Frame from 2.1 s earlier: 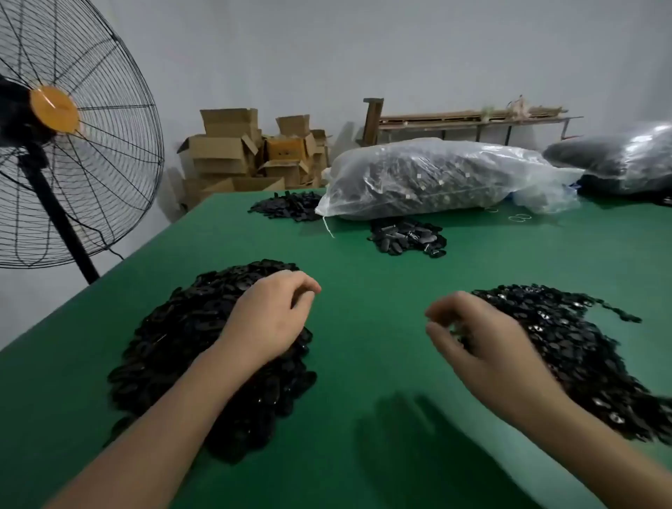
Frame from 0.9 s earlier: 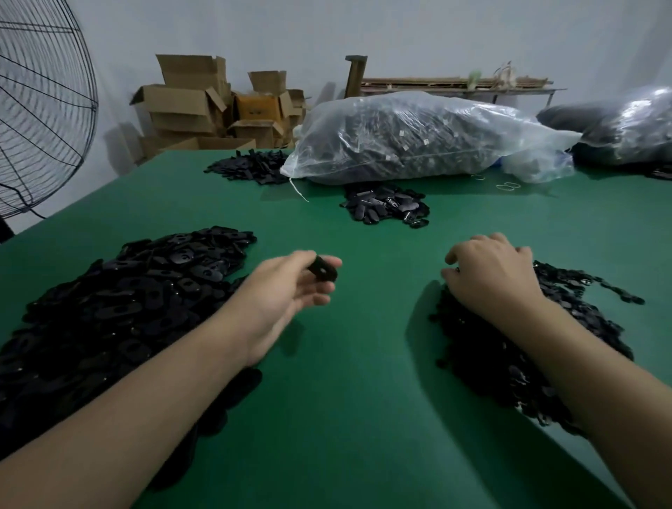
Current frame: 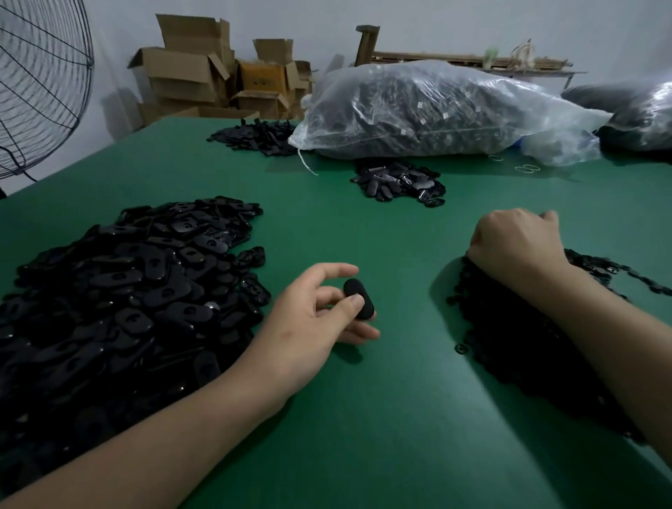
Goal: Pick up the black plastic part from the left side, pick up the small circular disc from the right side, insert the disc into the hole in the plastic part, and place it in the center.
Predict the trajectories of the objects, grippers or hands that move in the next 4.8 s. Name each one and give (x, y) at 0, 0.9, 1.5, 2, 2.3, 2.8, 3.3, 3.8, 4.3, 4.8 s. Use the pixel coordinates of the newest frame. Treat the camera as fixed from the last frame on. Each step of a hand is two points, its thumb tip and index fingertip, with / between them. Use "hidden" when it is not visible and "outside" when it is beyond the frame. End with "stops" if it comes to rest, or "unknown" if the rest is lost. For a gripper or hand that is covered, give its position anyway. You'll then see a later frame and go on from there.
black oval plastic part: (358, 299) (368, 303) (367, 298) (367, 301) (370, 301) (375, 318) (367, 315) (358, 311) (350, 307) (368, 320)
small black disc: hidden hidden (453, 252) (426, 294) (424, 301) (394, 319) (396, 321) (396, 323) (408, 303) (406, 303)
left hand: (353, 297)/(360, 274) (359, 302)/(369, 282) (361, 300)/(371, 282) (370, 307)/(377, 279) (369, 309)/(380, 282) (388, 323)/(398, 310) (385, 320)/(383, 326) (391, 324)/(390, 326) (366, 292)/(354, 281) (357, 328)/(358, 298)
right hand: (492, 243)/(495, 251) (477, 244)/(475, 249) (455, 247)/(459, 255) (434, 288)/(435, 296) (431, 294)/(435, 302) (400, 317)/(404, 325) (404, 318)/(409, 326) (400, 318)/(407, 326) (417, 300)/(415, 310) (410, 302)/(421, 308)

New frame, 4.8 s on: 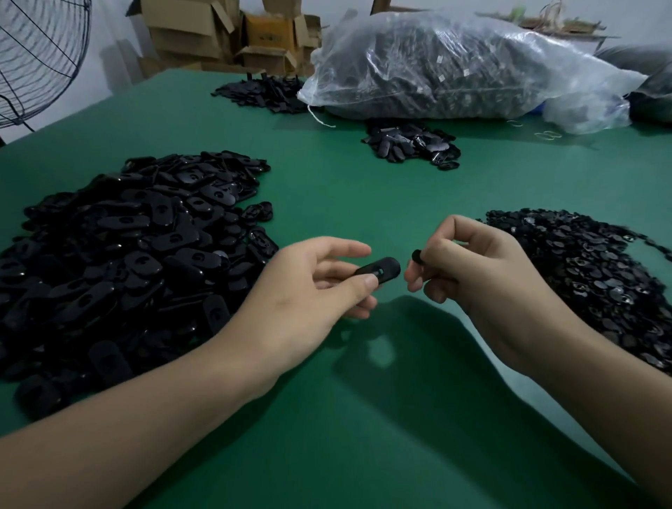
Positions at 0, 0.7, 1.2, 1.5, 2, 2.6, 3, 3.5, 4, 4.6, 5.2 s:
black oval plastic part: (377, 272) (368, 276) (355, 285) (350, 278) (373, 265) (381, 271) (383, 263) (384, 274) (387, 273) (388, 277) (382, 272)
small black disc: (417, 256) (409, 273) (401, 277) (395, 278) (400, 271) (393, 274) (393, 273) (387, 281) (390, 281) hidden hidden
left hand: (366, 279)/(368, 250) (350, 284)/(364, 263) (346, 286)/(364, 265) (360, 294)/(363, 255) (385, 283)/(399, 224) (384, 296)/(388, 271) (382, 292)/(384, 283) (384, 299)/(386, 286) (384, 291)/(392, 281) (386, 294)/(394, 292) (381, 290)/(385, 280)
right hand: (421, 255)/(433, 260) (422, 283)/(401, 272) (409, 278)/(400, 276) (407, 281)/(389, 278) (414, 277)/(396, 271) (406, 285)/(395, 283) (404, 282)/(398, 285) (392, 287)/(394, 289) (394, 289)/(397, 293) (394, 292)/(405, 299) (393, 282)/(396, 274)

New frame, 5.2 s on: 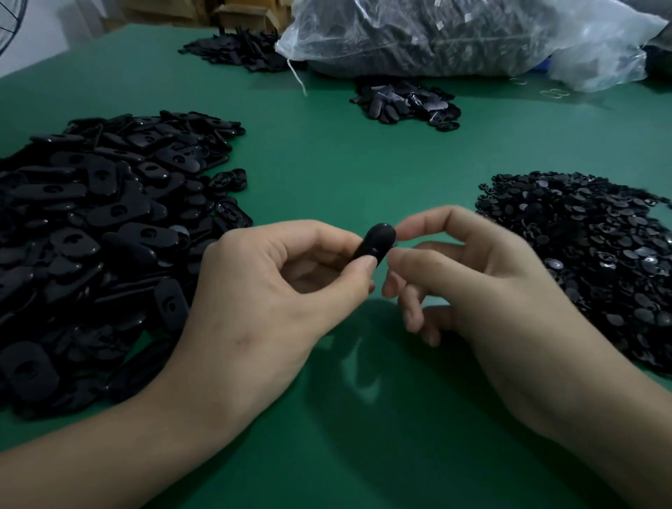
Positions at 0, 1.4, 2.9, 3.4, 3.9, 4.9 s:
black oval plastic part: (375, 245) (384, 241) (386, 257) (383, 249) (396, 262) (351, 163)
right hand: (389, 258)/(393, 248) (393, 265)/(391, 249) (385, 282)/(404, 261) (389, 261)/(413, 271) (414, 231)/(427, 265) (405, 266)/(392, 224)

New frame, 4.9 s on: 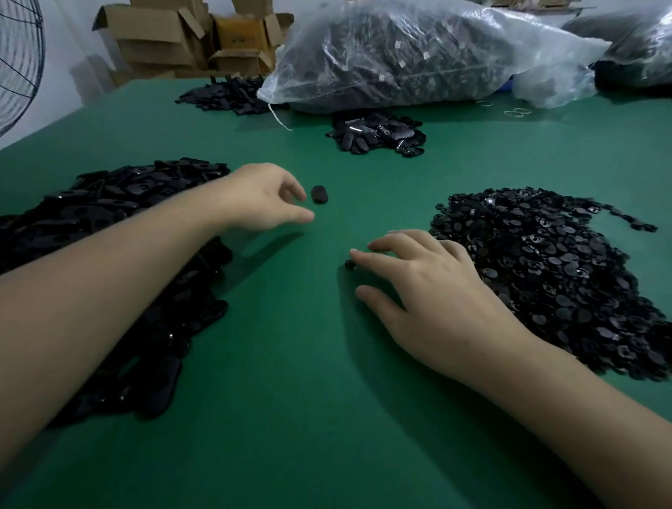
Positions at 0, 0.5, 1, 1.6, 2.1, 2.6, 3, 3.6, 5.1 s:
small black disc: (350, 264) (362, 278) (365, 282) (357, 261) (350, 266) (353, 264) (351, 263) (356, 259) (344, 261)
black oval plastic part: hidden (217, 250) (231, 250) (317, 269) (328, 268) (327, 260) (332, 263) (331, 262) (333, 257)
left hand: (317, 215)/(307, 199) (220, 253)/(239, 239) (228, 252)/(226, 242) (322, 279)/(321, 265) (316, 273)/(331, 257) (319, 277)/(318, 229) (317, 271)/(331, 248) (319, 272)/(325, 247) (320, 280)/(324, 249)
right hand: (357, 284)/(349, 247) (367, 273)/(359, 270) (369, 278)/(372, 277) (362, 266)/(355, 256) (361, 271)/(354, 265) (363, 270)/(355, 258) (363, 266)/(355, 256) (366, 264)/(366, 256) (360, 269)/(349, 261)

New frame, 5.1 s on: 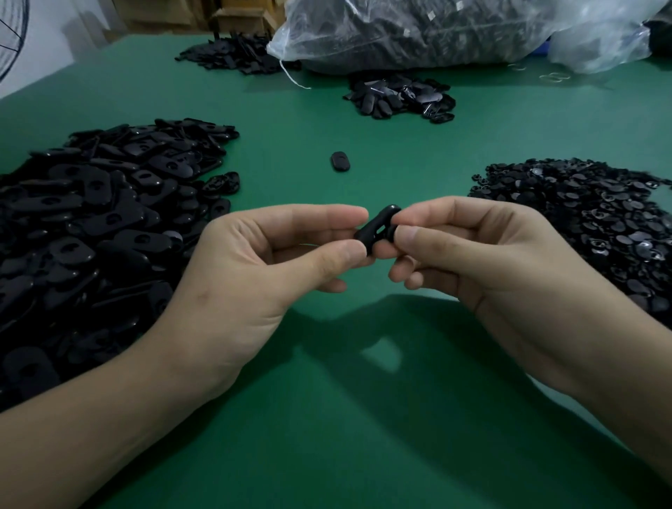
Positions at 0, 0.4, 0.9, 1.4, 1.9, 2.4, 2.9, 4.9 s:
black oval plastic part: (377, 228) (374, 230) (375, 236) (373, 238) (373, 240) (363, 233) (359, 228) (376, 256)
left hand: (361, 255)/(363, 217) (361, 252)/(365, 220) (368, 263)/(375, 229) (367, 263)/(372, 227) (369, 263)/(374, 225) (351, 254)/(356, 206) (353, 239)/(362, 207) unknown
right hand: (415, 242)/(396, 233) (391, 241)/(393, 232) (387, 243)/(387, 239) (385, 244)/(382, 241) (385, 246)/(385, 246) (388, 243)/(370, 232) (385, 244)/(360, 230) (392, 280)/(405, 252)

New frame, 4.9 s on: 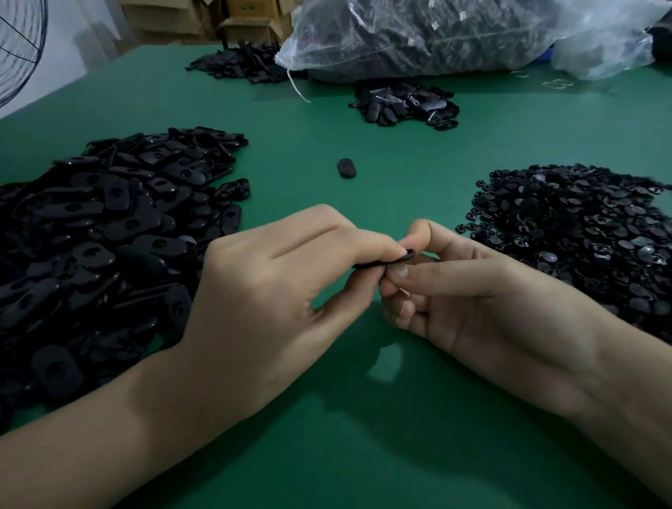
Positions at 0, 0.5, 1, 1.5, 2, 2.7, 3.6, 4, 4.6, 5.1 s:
black oval plastic part: (384, 259) (375, 248) (386, 252) (349, 158) stops
black oval plastic part: hidden hidden hidden hidden hidden hidden (360, 266) (381, 267) (373, 258) (374, 251)
right hand: (399, 283)/(411, 256) (378, 264)/(390, 254) (400, 233)/(399, 266) (471, 204)/(475, 184) (449, 230)/(444, 229) (467, 228)/(462, 215) (459, 267)/(465, 267) (439, 243)/(449, 246) (412, 261)/(397, 250) (403, 269)/(397, 260)

